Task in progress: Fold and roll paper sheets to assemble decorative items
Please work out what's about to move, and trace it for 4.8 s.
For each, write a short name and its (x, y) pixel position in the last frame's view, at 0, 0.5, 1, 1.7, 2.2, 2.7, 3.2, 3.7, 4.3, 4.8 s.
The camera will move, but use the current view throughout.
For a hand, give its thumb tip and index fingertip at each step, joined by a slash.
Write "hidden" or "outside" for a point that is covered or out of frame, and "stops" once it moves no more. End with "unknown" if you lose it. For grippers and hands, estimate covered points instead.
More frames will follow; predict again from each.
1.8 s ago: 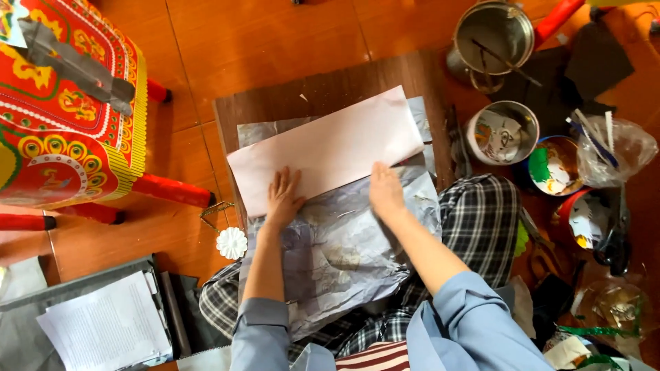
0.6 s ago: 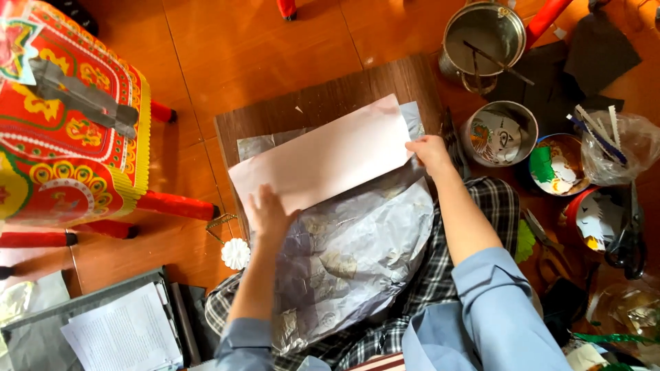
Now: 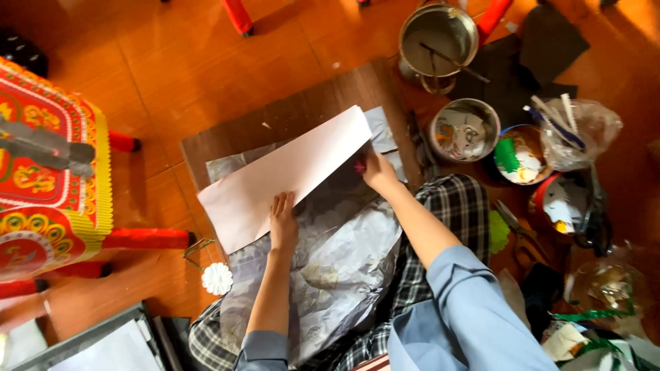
pale pink folded paper sheets: (287, 177) (292, 187) (303, 191) (307, 185) (305, 184) (303, 182) (300, 183) stops
small pink paper flower: (360, 166) (411, 157) (469, 146) stops
left hand: (292, 208)/(293, 192) (299, 212)/(299, 197) (271, 234)/(278, 222) (219, 221)/(224, 230) (222, 218)/(224, 227) (222, 217)/(220, 221) (289, 196)/(276, 179) stops
right hand: (354, 164)/(365, 157) (436, 150)/(441, 140) (358, 189)/(352, 192) (372, 143)/(376, 141) (372, 139)/(381, 136) (372, 135)/(379, 128) (371, 135)/(370, 128) (349, 149)/(348, 145) stops

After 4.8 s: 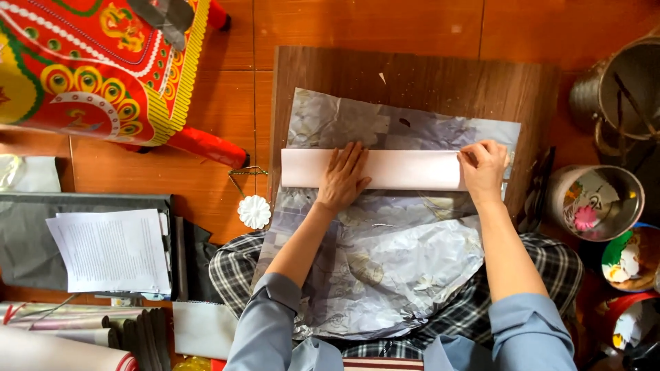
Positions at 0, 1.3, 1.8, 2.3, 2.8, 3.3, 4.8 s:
pale pink folded paper sheets: (384, 169) (394, 163) (389, 170) (388, 169) (386, 167) (382, 179) outside
left hand: (372, 176)/(368, 150) (365, 188)/(366, 150) (326, 187)/(319, 150) (290, 186)/(304, 149) (383, 149)/(380, 134) (388, 161)/(387, 165) outside
right hand: (459, 155)/(463, 152) (379, 177)/(378, 155) (443, 179)/(472, 150) (446, 178)/(473, 149) (447, 175)/(470, 147) (471, 164)/(491, 144) outside/(364, 336)

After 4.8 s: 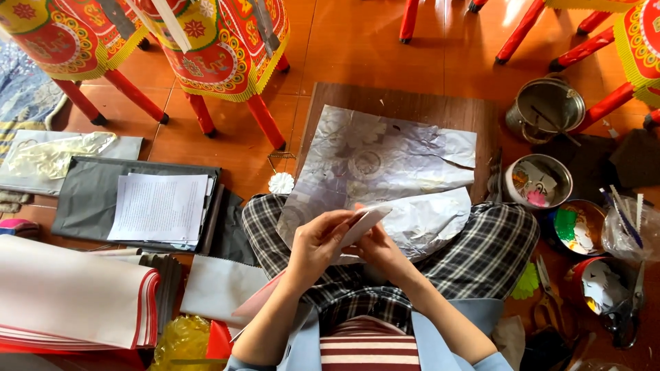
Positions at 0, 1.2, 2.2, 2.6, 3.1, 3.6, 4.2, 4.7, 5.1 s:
pale pink folded paper sheets: (315, 258) (324, 284) (324, 281) (328, 273) (326, 253) (330, 251) (350, 129) (363, 161) (353, 164)
left hand: (349, 224)/(353, 212) (346, 231)/(351, 218) (344, 226)/(348, 213) (339, 244)/(336, 200) (308, 245)/(303, 245) (301, 258)/(299, 262) (334, 131)/(333, 138) (351, 162)/(354, 167) (346, 170)/(348, 175)
right hand: (359, 239)/(360, 208) (365, 216)/(367, 215) (355, 214)/(355, 207) (366, 207)/(362, 202) (375, 183)/(377, 178) (401, 148)/(406, 145) (380, 157)/(395, 125) (381, 164)/(384, 143) (352, 147)/(354, 130)

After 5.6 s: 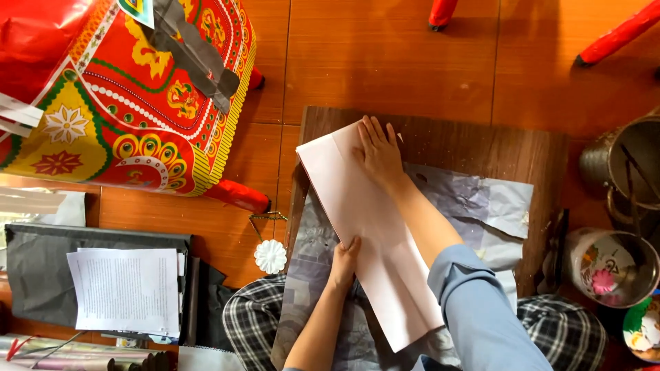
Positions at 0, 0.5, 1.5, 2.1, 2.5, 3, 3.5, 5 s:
pale pink folded paper sheets: (371, 232) (375, 226) (369, 197) (407, 219) (410, 225) (408, 203) stops
left hand: (359, 234)/(362, 243) (364, 236)/(369, 244) (360, 209)/(365, 209) (418, 274)/(419, 268) (350, 256)/(366, 240) (309, 212)/(309, 208) (303, 194)/(299, 200) (303, 195)/(297, 203)
right hand: (353, 150)/(359, 124) (395, 274)/(384, 250) (428, 241)/(435, 223) (435, 244)/(423, 228) (456, 252)/(438, 238) (503, 205)/(505, 200) (502, 188)/(507, 192) (505, 185)/(522, 179)

